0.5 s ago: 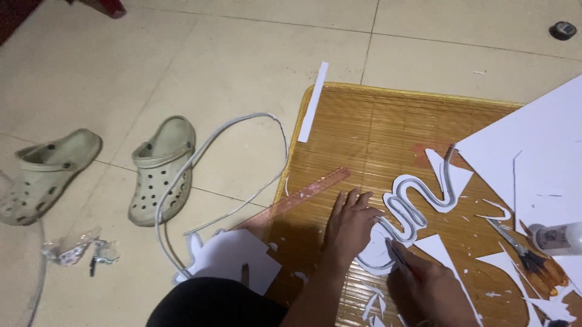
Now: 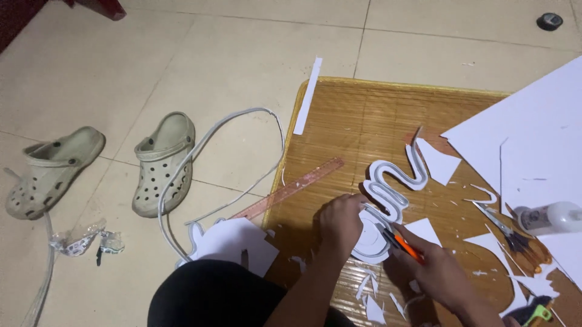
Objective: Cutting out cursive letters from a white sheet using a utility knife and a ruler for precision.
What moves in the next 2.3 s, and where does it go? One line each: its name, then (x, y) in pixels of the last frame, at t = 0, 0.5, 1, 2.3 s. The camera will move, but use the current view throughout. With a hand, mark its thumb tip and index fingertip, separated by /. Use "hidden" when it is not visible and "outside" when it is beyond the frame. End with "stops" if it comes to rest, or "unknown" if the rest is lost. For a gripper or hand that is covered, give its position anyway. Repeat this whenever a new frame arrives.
white cursive letter cutout: (389, 200) (389, 203) (352, 196) (348, 197)
orange utility knife: (402, 244) (405, 250) (433, 247) (380, 234)
left hand: (353, 210)/(364, 205) (362, 223)/(366, 212) (345, 224)/(342, 206) (343, 224)/(364, 199)
right hand: (398, 256)/(396, 232) (415, 268)/(403, 237) (432, 261)/(426, 234) (386, 246)/(369, 232)

